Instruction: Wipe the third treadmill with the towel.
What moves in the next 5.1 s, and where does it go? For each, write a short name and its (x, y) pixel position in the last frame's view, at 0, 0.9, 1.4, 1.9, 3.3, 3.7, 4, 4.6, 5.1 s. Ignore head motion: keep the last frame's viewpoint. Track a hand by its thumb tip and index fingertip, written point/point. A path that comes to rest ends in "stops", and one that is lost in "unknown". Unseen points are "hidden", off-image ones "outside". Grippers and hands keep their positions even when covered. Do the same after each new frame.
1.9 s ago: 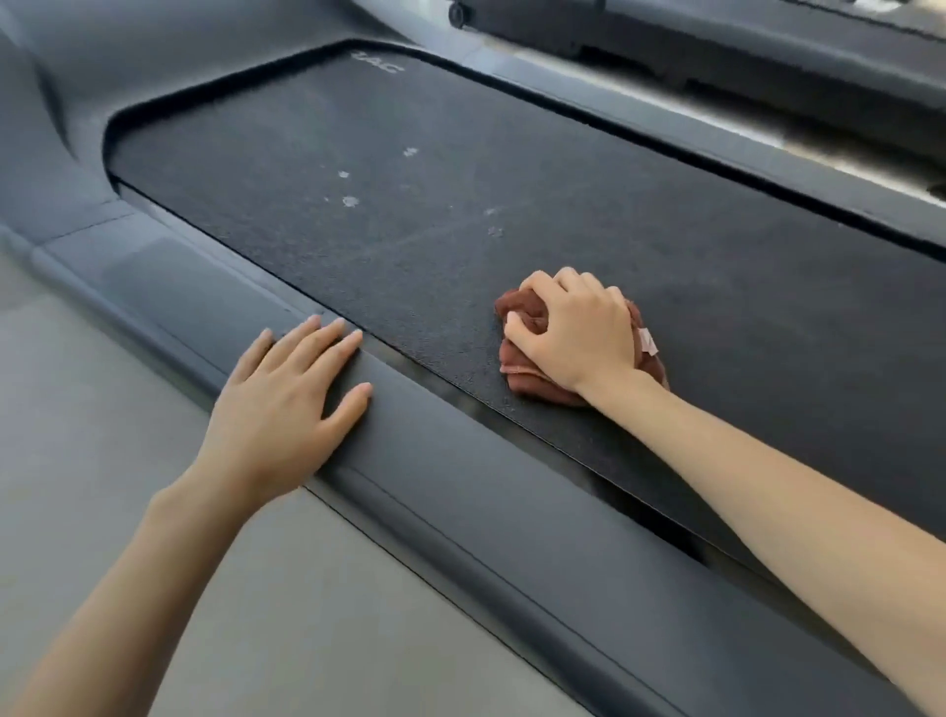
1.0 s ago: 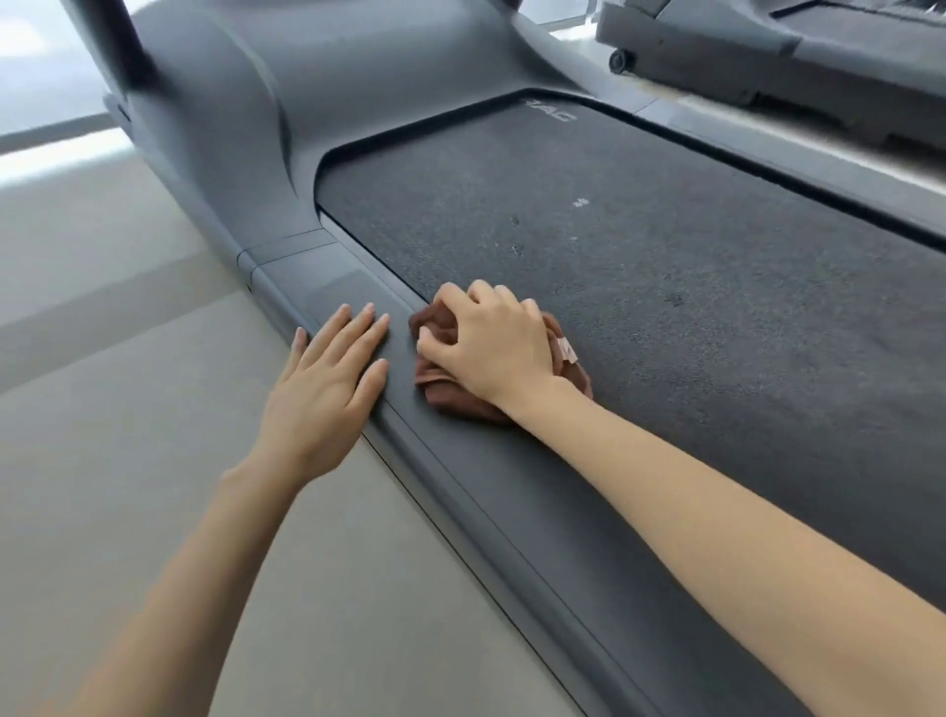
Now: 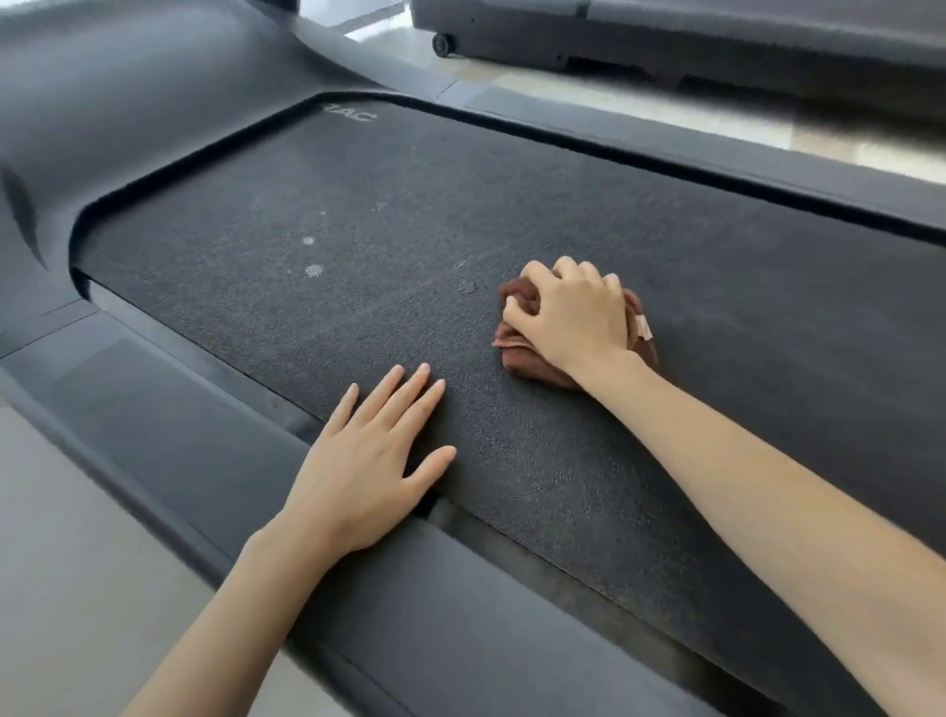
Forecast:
brown towel: (566, 333) (709, 390) (661, 260) (577, 322) (489, 268) (399, 366) (382, 389) (333, 401) (337, 247)
left hand: (455, 441)/(442, 365) (532, 460)/(520, 392) (517, 388)/(535, 338) (422, 385)/(457, 356) (281, 358)/(310, 311) (274, 355)/(314, 331) (273, 346)/(305, 324) (170, 322)/(202, 310) (175, 296)/(188, 271)
right hand: (514, 297)/(532, 284) (646, 361)/(648, 344) (620, 230)/(628, 222) (533, 297)/(537, 281) (451, 230)/(469, 221) (355, 360)/(369, 333) (327, 390)/(335, 367) (290, 427)/(282, 404) (283, 225)/(294, 211)

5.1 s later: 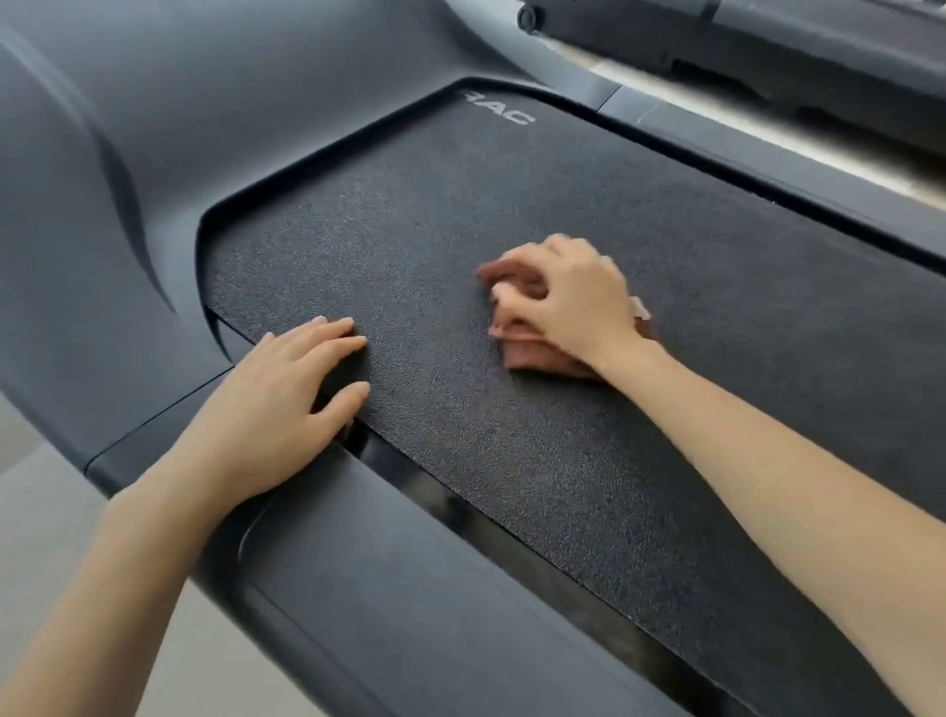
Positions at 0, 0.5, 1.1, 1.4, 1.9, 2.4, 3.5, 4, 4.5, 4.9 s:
brown towel: (559, 318) (654, 458) (660, 426) (627, 278) (549, 370) (434, 303) (359, 347) (376, 263) (531, 167) (441, 268)
left hand: (370, 379)/(370, 333) (445, 411)/(458, 352) (450, 413)/(460, 360) (452, 409)/(463, 366) (300, 366)/(312, 326) (292, 357)/(308, 315) (201, 349)/(197, 299) (269, 308)/(267, 256) (294, 298)/(302, 262) (287, 304)/(288, 270)
right hand: (494, 282)/(498, 259) (611, 443)/(595, 410) (606, 406)/(593, 375) (592, 233)/(610, 223) (502, 361)/(492, 326) (365, 274)/(383, 254) (281, 344)/(293, 317) (311, 242)/(331, 223) (499, 137)/(536, 128) (383, 242)/(400, 223)

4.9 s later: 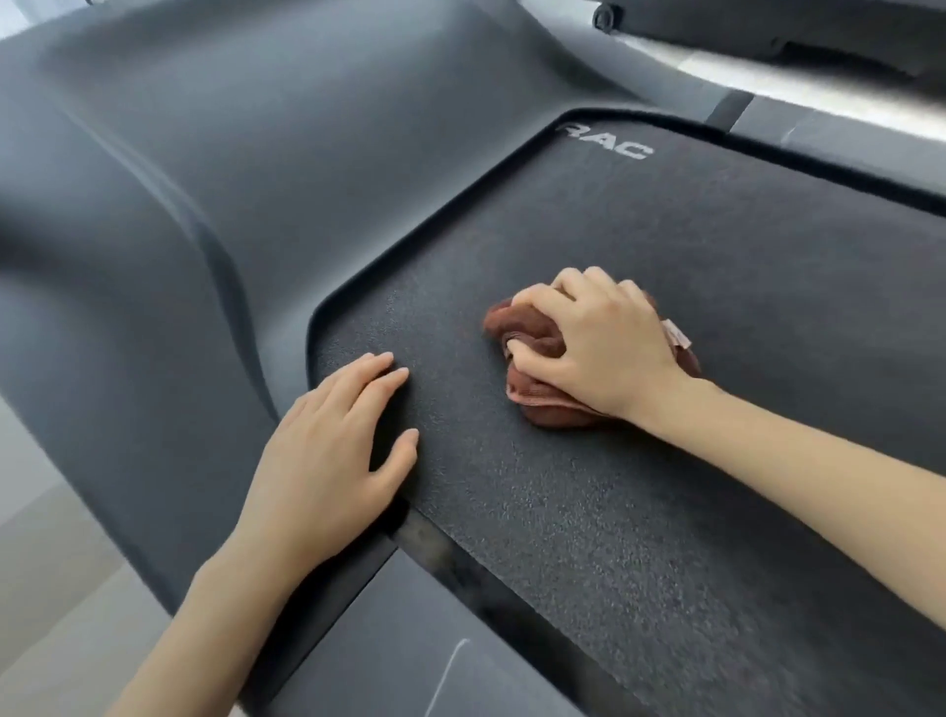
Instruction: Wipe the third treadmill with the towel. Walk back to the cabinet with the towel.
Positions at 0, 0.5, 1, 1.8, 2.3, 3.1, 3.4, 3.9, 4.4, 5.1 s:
brown towel: (576, 362) (827, 607) outside hidden hidden hidden hidden hidden hidden hidden
left hand: (415, 432)/(405, 374) (401, 439)/(421, 401) outside unknown
right hand: (510, 338)/(523, 306) (729, 521)/(764, 493) outside unknown

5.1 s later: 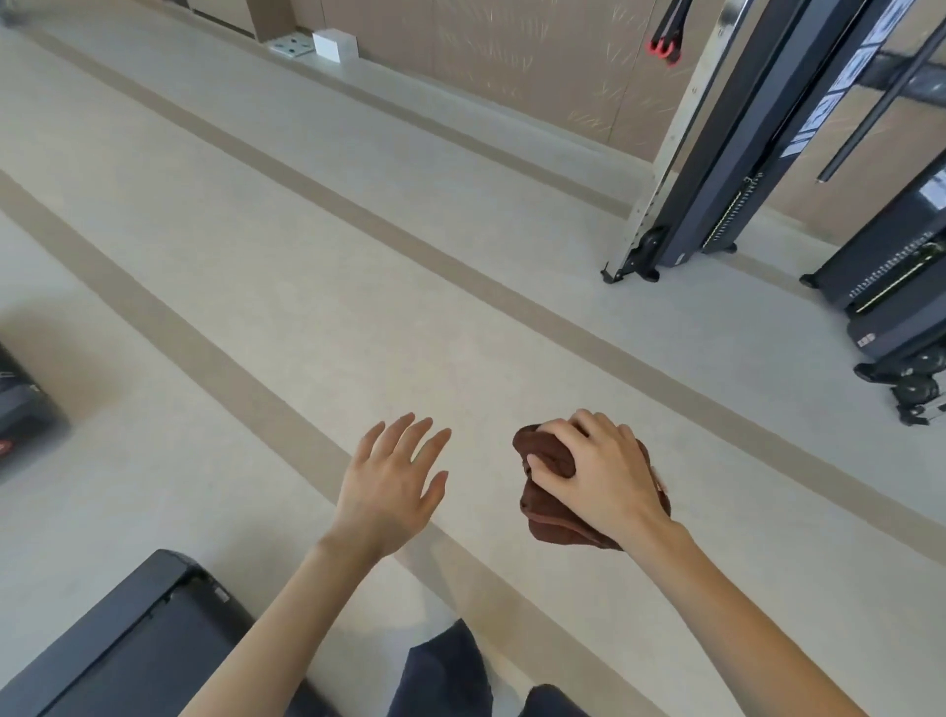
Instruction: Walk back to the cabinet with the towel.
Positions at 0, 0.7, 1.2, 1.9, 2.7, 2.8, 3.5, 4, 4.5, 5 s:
brown towel: (582, 486) (505, 252) (459, 195) (377, 109) (346, 41) (340, 43) outside outside outside outside
left hand: (440, 469)/(436, 443) (403, 259)/(403, 252) (386, 207)/(385, 192) (318, 117)/(317, 104) (303, 59)/(300, 48) (296, 59)/(293, 48) outside outside outside outside
right hand: (532, 459)/(540, 443) (473, 244)/(477, 238) (430, 186)/(435, 190) (355, 101)/(363, 108) (325, 34)/(330, 42) (319, 37)/(323, 45) outside outside outside outside

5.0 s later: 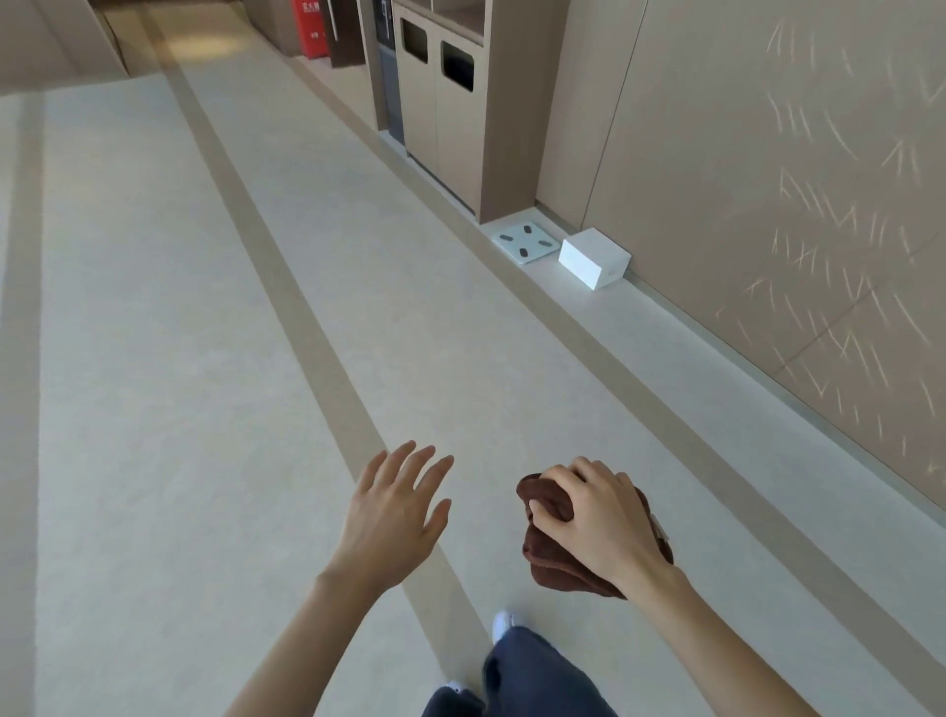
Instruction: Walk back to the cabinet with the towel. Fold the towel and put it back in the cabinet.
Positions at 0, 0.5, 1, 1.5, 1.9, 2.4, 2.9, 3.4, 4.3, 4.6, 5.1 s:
brown towel: (582, 535) (516, 331) (476, 243) (422, 163) (435, 139) (446, 88) (438, 54) (439, 42) (470, 18) stops
left hand: (443, 501)/(440, 474) (424, 317)/(421, 311) (404, 231)/(405, 235) (362, 156)/(365, 144) (387, 135)/(390, 125) (404, 95)/(406, 84) (400, 52)/(403, 48) (408, 47)/(411, 40) (440, 13)/(446, 11) (449, 11)/(456, 11) (463, 15)/(472, 15)
right hand: (532, 501)/(543, 489) (480, 311)/(487, 310) (447, 229)/(454, 232) (400, 152)/(408, 156) (416, 126)/(423, 133) (432, 78)/(437, 83) (427, 46)/(432, 50) (429, 33)/(434, 38) (464, 9)/(471, 13) (467, 17)/(477, 20) (473, 23)/(477, 21)

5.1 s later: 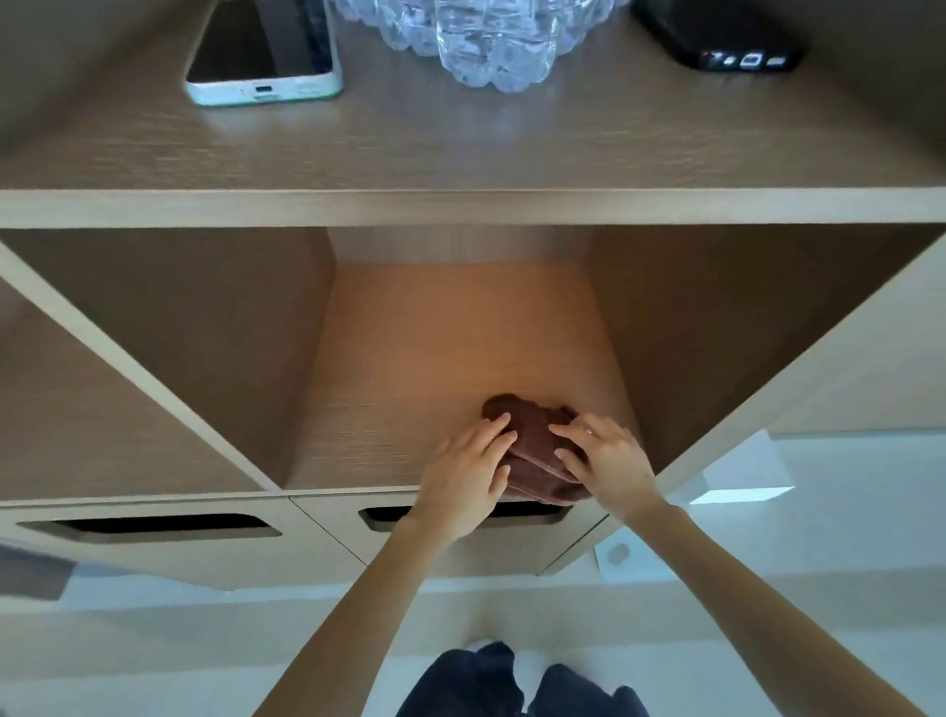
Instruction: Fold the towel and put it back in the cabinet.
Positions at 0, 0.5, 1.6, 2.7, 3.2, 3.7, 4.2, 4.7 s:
brown towel: (538, 449) (533, 456) (538, 450) (516, 453) (493, 417) (493, 417) (489, 407) (491, 400)
left hand: (506, 461)/(513, 427) (492, 473)/(494, 441) (491, 460)/(489, 443) (491, 431)/(481, 425) (464, 390)/(471, 361) (447, 372)/(450, 358) (413, 322)/(421, 317) (469, 386)/(467, 350)
right hand: (563, 456)/(556, 435) (536, 424)/(536, 406) (547, 504)/(536, 441) (552, 412)/(538, 405) (554, 378)/(532, 373) (529, 434)/(519, 422) (517, 331)/(521, 329) (535, 389)/(525, 371)

